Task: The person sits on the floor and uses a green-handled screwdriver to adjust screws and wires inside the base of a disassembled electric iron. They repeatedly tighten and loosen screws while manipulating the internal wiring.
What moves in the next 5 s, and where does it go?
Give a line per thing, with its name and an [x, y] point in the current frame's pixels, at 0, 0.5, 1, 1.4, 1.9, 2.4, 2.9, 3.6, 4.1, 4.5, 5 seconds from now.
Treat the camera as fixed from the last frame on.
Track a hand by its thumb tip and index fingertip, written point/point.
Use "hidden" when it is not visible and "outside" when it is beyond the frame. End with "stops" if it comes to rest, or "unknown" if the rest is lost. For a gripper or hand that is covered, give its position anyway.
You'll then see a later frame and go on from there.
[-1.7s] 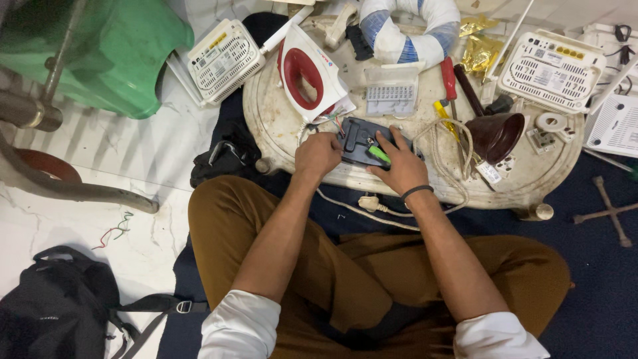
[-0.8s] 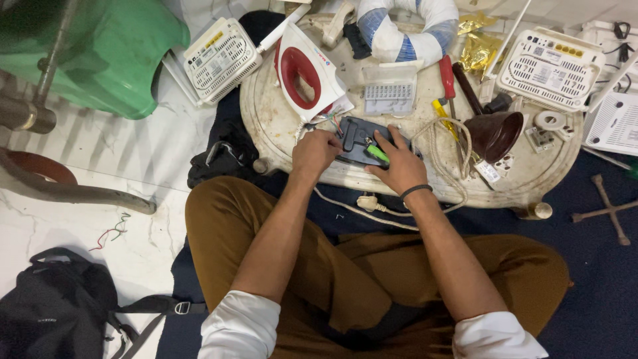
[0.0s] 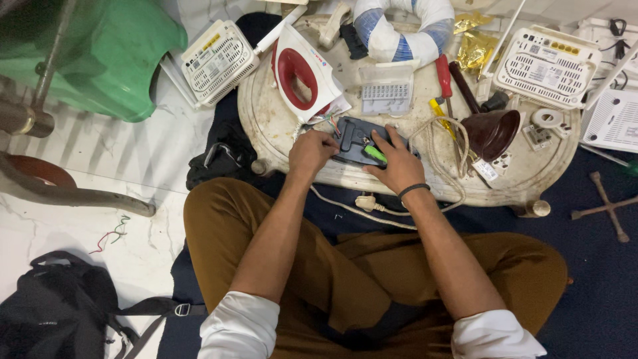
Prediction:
left hand: [337, 151]/[337, 146] [337, 153]/[336, 147] [333, 152]/[335, 149] [334, 147]/[334, 146] [334, 154]/[335, 149] [334, 152]/[335, 147] [327, 138]/[330, 133] [326, 143]/[329, 140] [340, 148]/[337, 143] [338, 148]/[336, 144] [333, 148]/[335, 147]

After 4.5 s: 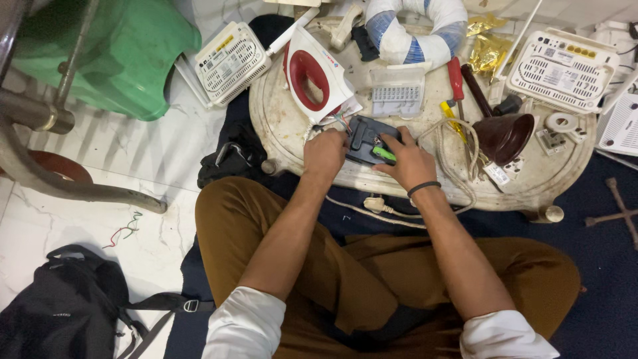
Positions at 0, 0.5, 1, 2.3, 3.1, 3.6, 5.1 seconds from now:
green-handled screwdriver: [384, 154] [382, 156] [382, 157] [405, 128] [373, 144] [371, 146] [407, 129]
left hand: [346, 149]/[344, 145] [341, 149]/[343, 149] [345, 150]/[346, 152] [341, 150]/[343, 153] [339, 150]/[343, 155] [340, 150]/[344, 154] [363, 152]/[361, 147]
right hand: [375, 172]/[384, 137] [376, 171]/[384, 137] [375, 173]/[384, 138] [395, 133]/[390, 138] [359, 149]/[363, 143] [358, 151]/[362, 145] [389, 130]/[389, 129]

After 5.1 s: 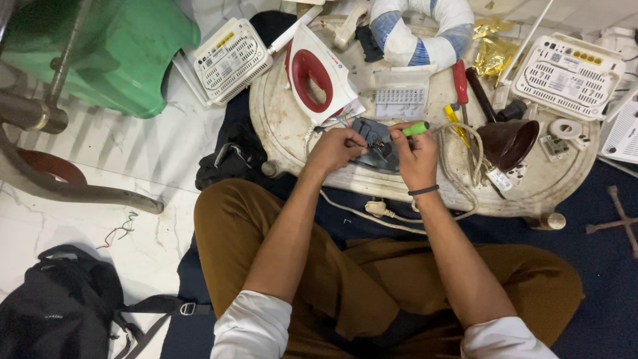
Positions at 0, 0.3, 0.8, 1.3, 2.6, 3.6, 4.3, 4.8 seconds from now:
green-handled screwdriver: [412, 130] [420, 127] [435, 121] [400, 136] [390, 150] stops
left hand: [366, 152]/[364, 147] [360, 151]/[358, 146] [333, 142]/[333, 140] [347, 143]/[345, 141] [349, 152]/[342, 152] [351, 142]/[347, 134] [351, 138]/[342, 130] [371, 128]/[384, 108]
right hand: [394, 131]/[393, 129] [402, 127]/[400, 127] [422, 122]/[410, 134] [383, 148]/[401, 129] [375, 171]/[394, 132] [376, 178]/[400, 129] [371, 169]/[394, 130] [376, 163]/[396, 130]

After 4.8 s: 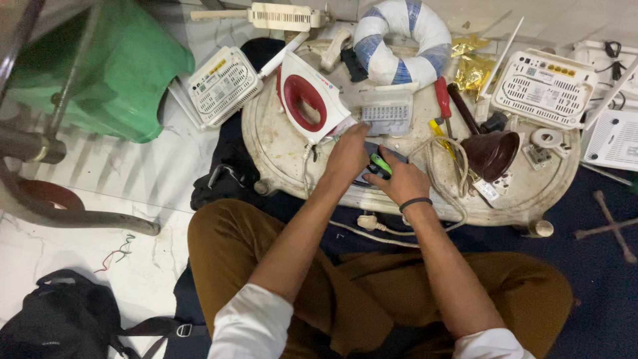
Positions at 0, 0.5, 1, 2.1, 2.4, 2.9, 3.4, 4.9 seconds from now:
small metal screw: hidden hidden hidden [351, 151] [357, 156] [365, 159] stops
left hand: [357, 145]/[368, 125] [356, 121]/[357, 114] [354, 121]/[357, 114] [351, 152]/[350, 148] [352, 158]/[354, 153] [358, 158]/[363, 154] stops
right hand: [364, 179]/[381, 146] [366, 178]/[381, 147] [364, 180]/[379, 149] [367, 177]/[379, 147] [366, 169]/[380, 154] [370, 162]/[371, 156] [366, 166]/[369, 161] [365, 168]/[372, 163]

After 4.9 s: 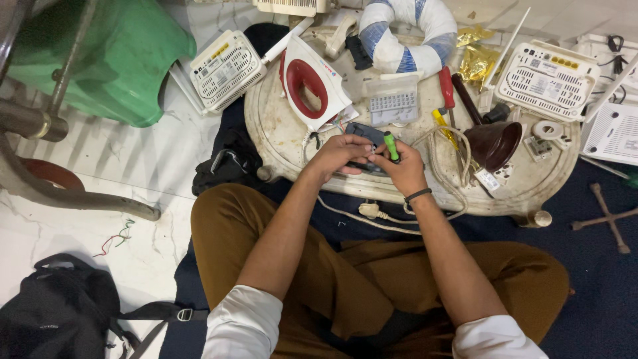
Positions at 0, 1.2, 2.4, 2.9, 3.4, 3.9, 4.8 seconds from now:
grey iron base plate: [371, 146] [366, 149] [369, 154] [370, 152] [371, 153] [373, 156] [380, 158]
left hand: [369, 150]/[370, 146] [326, 149]/[328, 144] [345, 157]/[340, 154] [344, 157]/[340, 154] [341, 148]/[338, 148] [363, 132]/[371, 123] [358, 125]/[360, 115]
right hand: [371, 158]/[378, 153] [373, 161]/[385, 140] [375, 165]/[386, 142] [375, 165]/[387, 142] [376, 165]/[388, 143] [375, 166]/[387, 143] [374, 166]/[383, 144]

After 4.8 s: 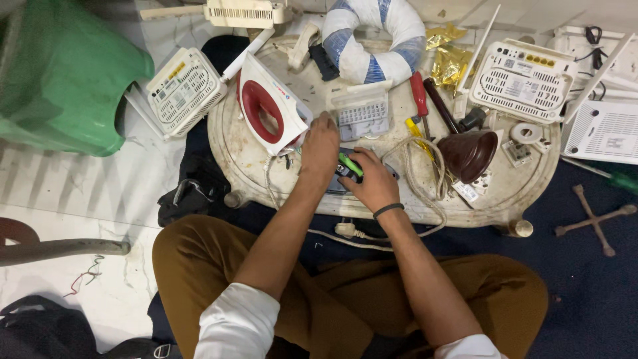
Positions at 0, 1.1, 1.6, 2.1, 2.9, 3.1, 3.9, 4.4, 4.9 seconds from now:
grey iron base plate: [348, 172] [338, 164] [339, 161] [340, 161] [336, 164] [336, 163] [344, 170] [346, 171] [337, 171]
left hand: [327, 135]/[328, 124] [315, 166]/[317, 163] [313, 168]/[313, 162] [315, 174]/[314, 167] [299, 154]/[297, 158] [294, 155]/[295, 156] [331, 130]/[336, 122] [335, 119]/[336, 116] [328, 157]/[328, 153]

